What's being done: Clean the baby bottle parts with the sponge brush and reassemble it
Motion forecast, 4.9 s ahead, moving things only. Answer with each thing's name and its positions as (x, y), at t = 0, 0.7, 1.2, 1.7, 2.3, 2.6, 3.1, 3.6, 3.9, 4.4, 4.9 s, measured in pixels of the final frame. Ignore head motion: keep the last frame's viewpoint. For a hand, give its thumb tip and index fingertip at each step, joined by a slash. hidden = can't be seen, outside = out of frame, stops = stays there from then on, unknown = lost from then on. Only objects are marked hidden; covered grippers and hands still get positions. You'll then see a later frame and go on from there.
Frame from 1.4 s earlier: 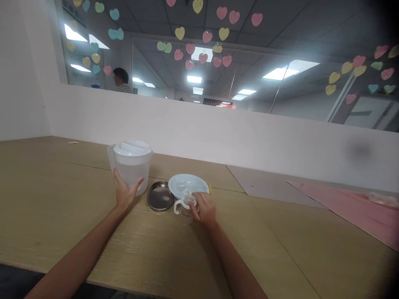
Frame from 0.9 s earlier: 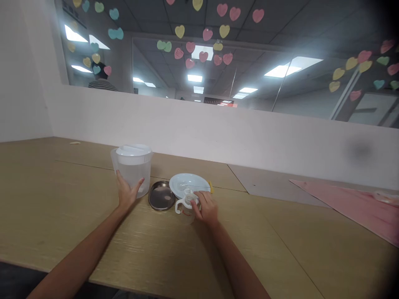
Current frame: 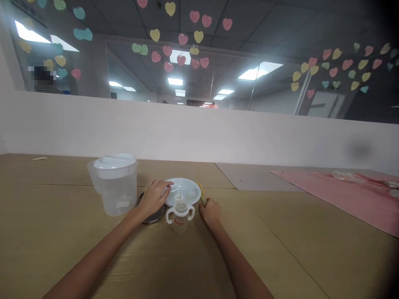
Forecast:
yellow sponge brush with green handle: (202, 195) (219, 180) (196, 176) (197, 177) (195, 178) (193, 179) stops
clear nipple with weighted straw: hidden (188, 189) (199, 169) (214, 175) (192, 174) (189, 174) (176, 176) (160, 190) (153, 196) (144, 204) (144, 204)
left hand: (169, 189)/(174, 185) (179, 189)/(182, 189) (183, 171)/(185, 175) (184, 170)/(184, 178) (181, 173)/(179, 176) (179, 173)/(176, 175) (169, 175)/(165, 183) unknown
right hand: (203, 203)/(206, 200) (216, 193)/(215, 189) (204, 195)/(200, 186) (205, 194)/(201, 186) (204, 195)/(200, 186) (203, 196)/(199, 187) (203, 196)/(198, 189) (203, 196)/(199, 190) (202, 196)/(199, 190) (203, 196)/(200, 191) (199, 195)/(197, 190)

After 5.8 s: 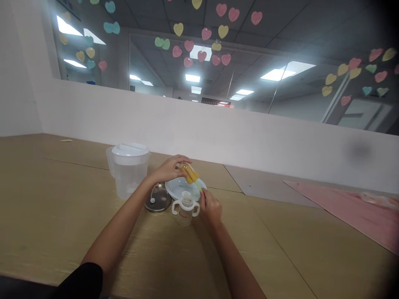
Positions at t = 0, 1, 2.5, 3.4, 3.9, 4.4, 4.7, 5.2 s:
yellow sponge brush with green handle: (195, 179) (196, 180) (205, 179) (202, 179) (201, 180) (201, 180) (204, 179) (199, 183)
clear dome bottle cap: (184, 169) (161, 188) (194, 173) (159, 195) (159, 186) stops
white screw collar ring: (185, 195) (185, 195) (185, 195) (185, 195) (185, 195) (182, 195) (192, 178) (192, 170)
left hand: (187, 174)/(193, 164) (161, 192)/(168, 181) (192, 171)/(192, 171) (158, 198)/(161, 194) (175, 187)/(179, 186) (184, 195)/(181, 196) (192, 177)/(191, 181) (193, 167)/(192, 170)
right hand: (202, 193)/(200, 189) (204, 192)/(203, 190) (210, 190)/(209, 190) (208, 191)/(208, 190) (207, 191)/(207, 190) (207, 191)/(207, 191) (208, 191)/(208, 191) (206, 194)/(205, 191)

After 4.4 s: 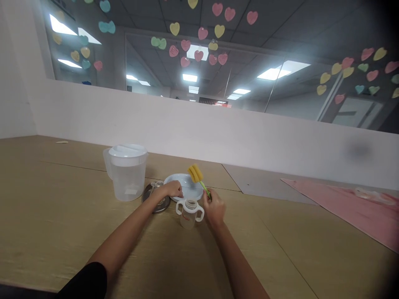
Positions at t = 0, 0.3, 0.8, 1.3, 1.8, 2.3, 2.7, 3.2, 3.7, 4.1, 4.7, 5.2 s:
white screw collar ring: (181, 195) (190, 177) (191, 170) (160, 184) (160, 195) (161, 198) stops
left hand: (183, 195)/(180, 196) (191, 177)/(189, 181) (191, 167)/(190, 170) (158, 185)/(160, 176) (158, 195)/(161, 190) (161, 197)/(163, 193) (161, 198)/(162, 193) (160, 198)/(159, 190) (160, 199)/(160, 192) stops

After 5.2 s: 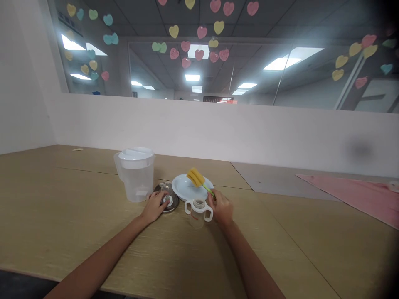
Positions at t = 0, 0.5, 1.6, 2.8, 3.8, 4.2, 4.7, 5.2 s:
baby bottle with white handles: (199, 212) (199, 212) (198, 220) (178, 175) (200, 213) (198, 212) stops
yellow sponge brush with green handle: (200, 181) (211, 182) (214, 180) (210, 184) (219, 193) (215, 185) stops
left hand: (169, 199)/(169, 195) (192, 210)/(191, 191) (203, 232)/(202, 212) (175, 179)/(186, 172) (205, 222)/(201, 204) (194, 208)/(190, 194) (168, 191)/(168, 192) (167, 190)/(166, 194)
right hand: (210, 193)/(210, 191) (211, 193)/(211, 192) (216, 193)/(213, 187) (208, 195)/(206, 189) (220, 201)/(220, 203) (217, 193)/(214, 187) (216, 197)/(212, 187) (217, 201)/(212, 187)

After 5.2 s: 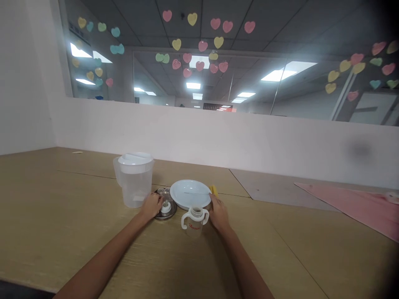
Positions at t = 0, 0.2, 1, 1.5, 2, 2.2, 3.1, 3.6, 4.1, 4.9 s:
clear nipple with weighted straw: (161, 194) (164, 188) (181, 195) (184, 200) (184, 200) (184, 201) (185, 199) (187, 200) (190, 199) (186, 203)
thin wire straw brush: (197, 194) (197, 194) (205, 197) (194, 206) (194, 205) (194, 205) (191, 204) (192, 203) hidden hidden
left hand: (164, 196)/(163, 200) (163, 193)/(163, 194) (182, 199)/(186, 198) (184, 206)/(189, 198) (185, 207)/(189, 199) (186, 207)/(189, 199) (186, 207)/(189, 198) (185, 209)/(190, 198) (186, 209)/(192, 197) (189, 205)/(189, 204)
right hand: (214, 208)/(210, 194) (215, 209)/(210, 193) (213, 196)/(208, 190) (201, 217)/(193, 215) (201, 216)/(195, 213) (200, 216)/(193, 214) (197, 217)/(190, 213) (197, 215)/(190, 210) (200, 209)/(192, 203) (191, 209)/(183, 204)

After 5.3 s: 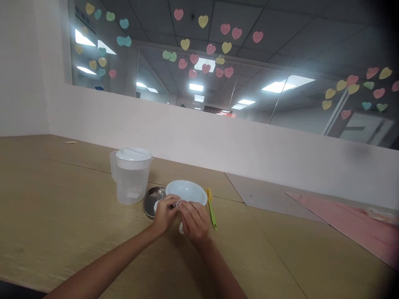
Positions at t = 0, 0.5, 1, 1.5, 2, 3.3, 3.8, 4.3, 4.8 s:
baby bottle with white handles: (183, 228) (183, 228) (183, 228) (183, 228) (183, 228) (183, 228) (192, 220) (190, 219) (188, 219)
clear nipple with weighted straw: (179, 203) (182, 203) (186, 203) (186, 188) (189, 197) (195, 205) (193, 209) (193, 209) hidden
white screw collar ring: (156, 207) (156, 207) (156, 207) (156, 207) (156, 207) (156, 207) (156, 207) (160, 203) (169, 194)
thin wire straw brush: hidden hidden (224, 221) hidden (215, 200) hidden hidden (195, 197) (195, 197)
left hand: (183, 203)/(185, 203) (185, 203)/(187, 204) (187, 199)/(190, 200) (184, 187)/(187, 187) (188, 198)/(189, 200) (194, 207)/(197, 200) (191, 221)/(190, 197) (163, 200)/(164, 199) (165, 194)/(164, 194)
right hand: (184, 211)/(179, 204) (188, 207)/(185, 205) (197, 222)/(192, 218) (215, 219)/(211, 217) (211, 199)/(209, 200) (207, 202)/(203, 202) (206, 201)/(203, 201) (211, 199)/(206, 197) (191, 208)/(191, 196)

